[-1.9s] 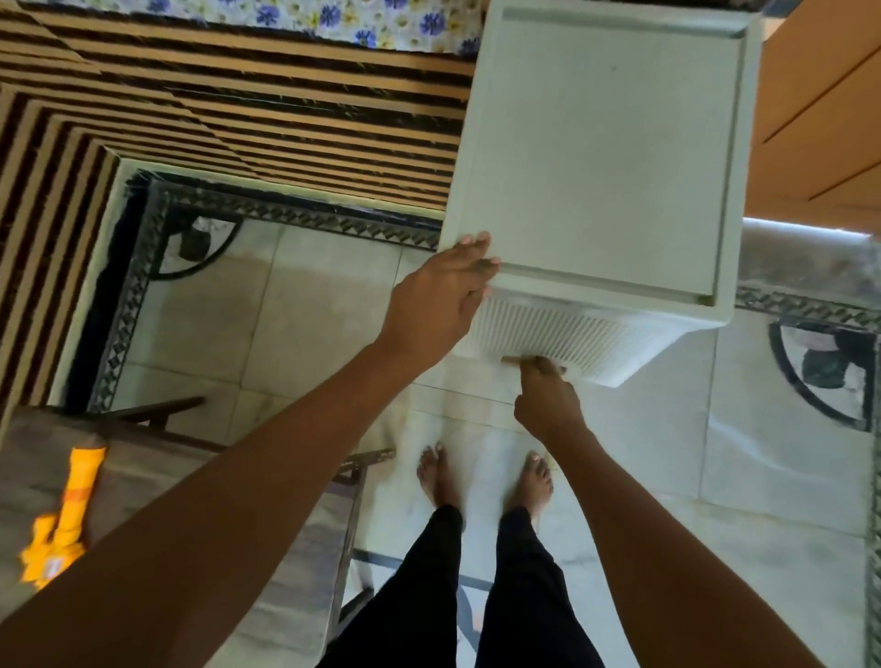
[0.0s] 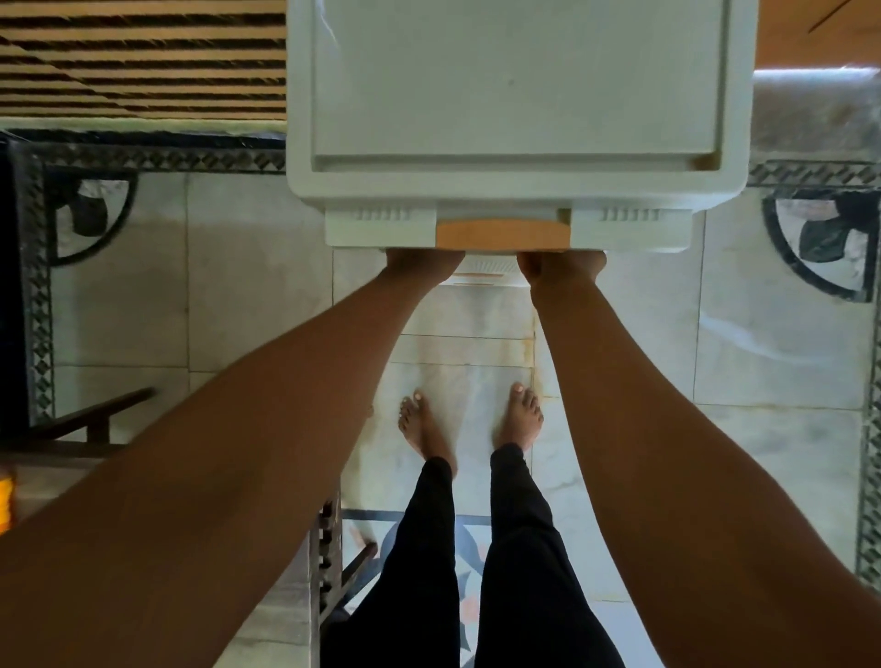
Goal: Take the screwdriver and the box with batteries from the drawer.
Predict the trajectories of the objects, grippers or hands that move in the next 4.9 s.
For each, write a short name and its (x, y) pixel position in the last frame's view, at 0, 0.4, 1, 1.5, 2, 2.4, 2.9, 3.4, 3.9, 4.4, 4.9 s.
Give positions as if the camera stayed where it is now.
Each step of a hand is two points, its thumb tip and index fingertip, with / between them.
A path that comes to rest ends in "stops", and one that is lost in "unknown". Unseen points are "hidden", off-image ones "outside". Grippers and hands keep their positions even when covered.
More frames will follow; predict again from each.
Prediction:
white ribbed drawer flap with orange handle: (505, 229) (505, 229) (505, 229) (505, 229) (505, 229) (505, 229) (497, 248) (497, 333) (481, 243) (488, 230) (474, 249)
yellow screwdriver: hidden hidden (469, 291) (501, 286) (430, 30) (425, 32) (423, 56) stops
small blue box with batteries: hidden hidden (558, 292) (640, 303) (614, 17) (597, 23) stops

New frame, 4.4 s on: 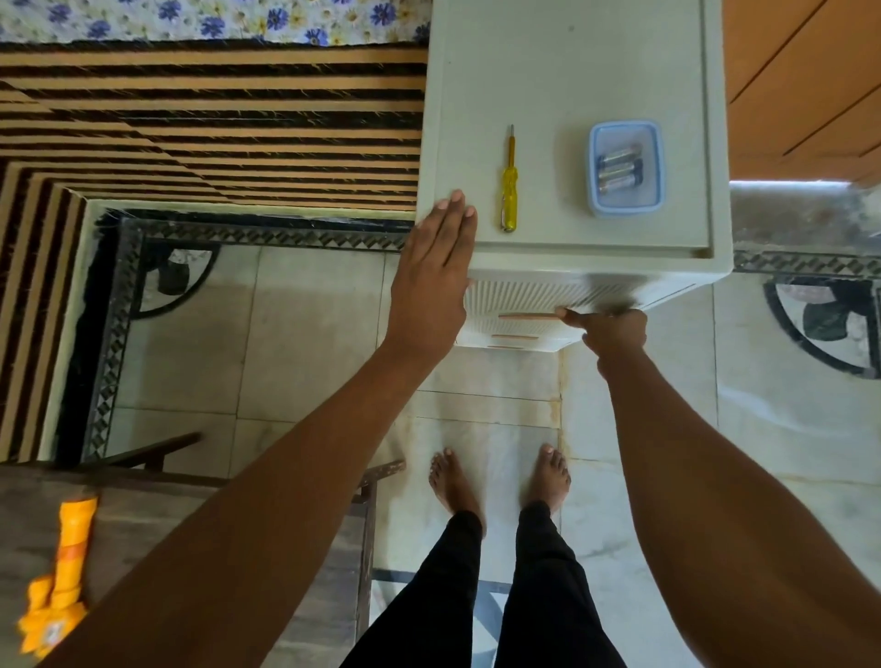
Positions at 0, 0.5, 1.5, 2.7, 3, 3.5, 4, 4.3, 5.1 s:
yellow screwdriver: (509, 183) (509, 183) (446, 318) outside outside outside outside outside (58, 662)
small blue box with batteries: (625, 168) (625, 168) (584, 307) outside outside outside outside outside (199, 667)
left hand: (462, 272)/(461, 202) (482, 265)/(465, 208) (445, 332)/(439, 346) outside outside outside outside outside outside
right hand: (552, 307)/(597, 316) (639, 292)/(641, 293) (609, 329)/(629, 370) outside outside outside outside outside outside

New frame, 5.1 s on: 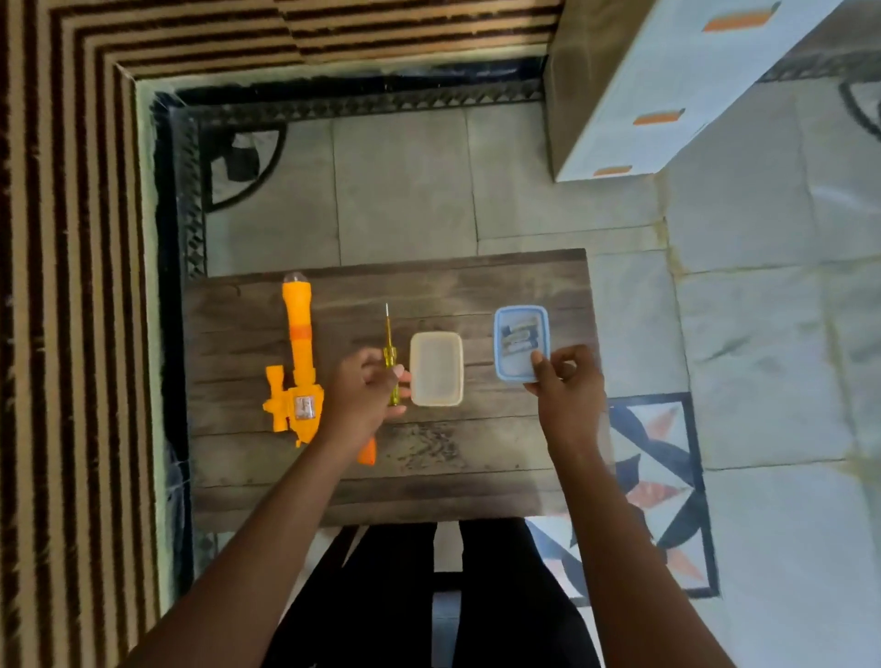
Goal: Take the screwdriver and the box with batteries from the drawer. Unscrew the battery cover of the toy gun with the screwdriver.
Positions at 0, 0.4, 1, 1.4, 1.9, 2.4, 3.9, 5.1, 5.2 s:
yellow screwdriver: (390, 354) (386, 353) (389, 360) (404, 403) (403, 495) (381, 433) (353, 442) (345, 452) (344, 452)
small blue box with batteries: (522, 343) (509, 344) (509, 341) (503, 356) stops
orange toy gun: (303, 393) (303, 393) (303, 393) (303, 393) (303, 393) (306, 391) (316, 375) stops
left hand: (395, 367)/(390, 362) (391, 365)/(393, 363) (395, 365)/(395, 368) (405, 413)/(407, 416) (401, 508)/(397, 500) (334, 427)/(289, 420) (344, 408)/(331, 399) stops
right hand: (541, 354)/(551, 365) (528, 353)/(528, 359) (522, 364)/(521, 372) (500, 399)/(515, 394) (426, 492)/(408, 481) (371, 431)/(377, 438) (344, 444)/(349, 452) (360, 446)/(330, 445) (355, 448)/(330, 448)

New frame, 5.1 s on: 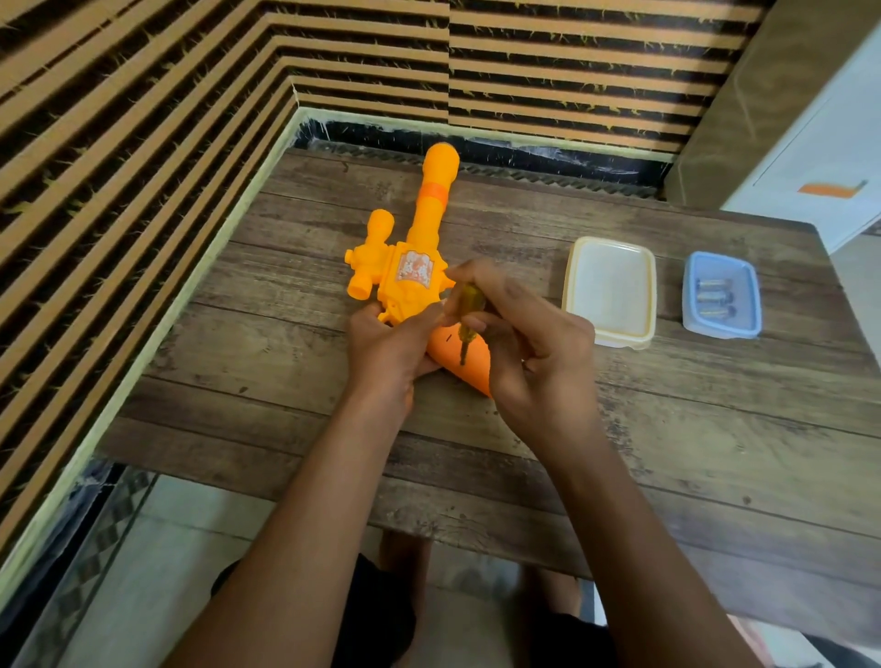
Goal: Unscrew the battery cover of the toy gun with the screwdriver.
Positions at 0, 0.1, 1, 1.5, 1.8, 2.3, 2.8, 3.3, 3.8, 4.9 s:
right hand: (493, 321)/(459, 271) (481, 323)/(452, 282) (469, 310)/(462, 289) (490, 301)/(471, 274) (463, 305)/(463, 287) (479, 298)/(470, 273) (497, 299)/(481, 267) (488, 296)/(480, 260) (507, 301)/(488, 270) (489, 301)/(479, 263)

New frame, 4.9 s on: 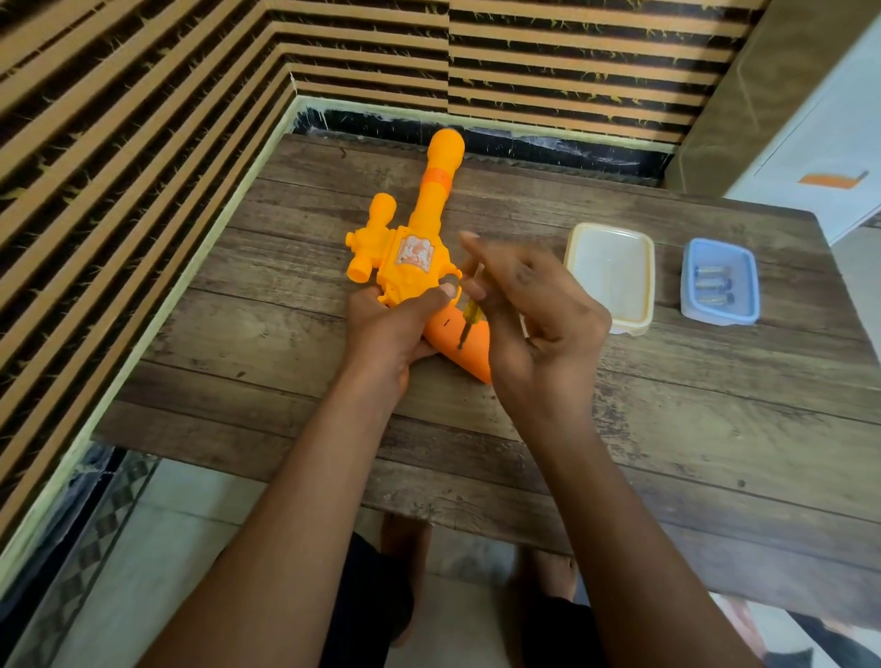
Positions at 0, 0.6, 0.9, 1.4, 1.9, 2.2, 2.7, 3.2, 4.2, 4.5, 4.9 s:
right hand: (486, 284)/(477, 244) (473, 283)/(468, 261) (477, 281)/(466, 253) (462, 288)/(454, 253) (486, 276)/(480, 253) (479, 277)/(471, 257) (465, 278)/(463, 258) (459, 282)/(458, 255) (459, 284)/(452, 257) (487, 293)/(460, 251) (462, 283)/(447, 260)

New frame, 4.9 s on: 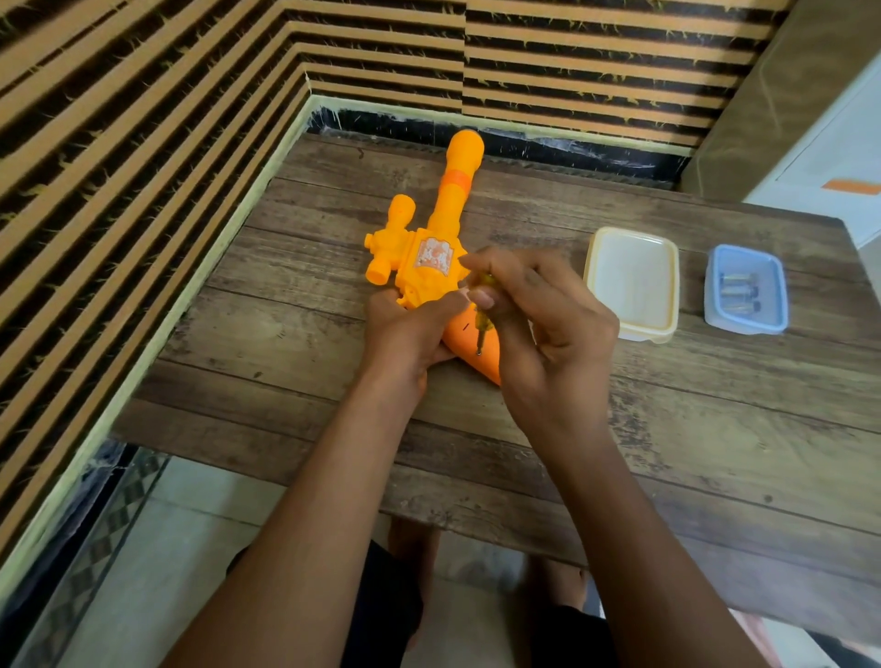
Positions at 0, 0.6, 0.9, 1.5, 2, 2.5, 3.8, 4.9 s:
yellow screwdriver: (483, 313) (488, 311) (486, 314) (493, 307) (497, 309) (496, 303) (510, 304) (499, 271)
left hand: (476, 294)/(453, 284) (467, 290)/(450, 281) (485, 296)/(459, 280) (469, 293)/(447, 281) (470, 295)/(446, 278) (474, 298)/(454, 280) (471, 290)/(446, 275) (455, 290)/(437, 280)
right hand: (487, 287)/(472, 263) (495, 283)/(476, 270) (487, 293)/(470, 274) (510, 282)/(488, 258) (506, 286)/(490, 266) (491, 291)/(487, 266) (542, 291)/(536, 240) (502, 327)/(493, 320)

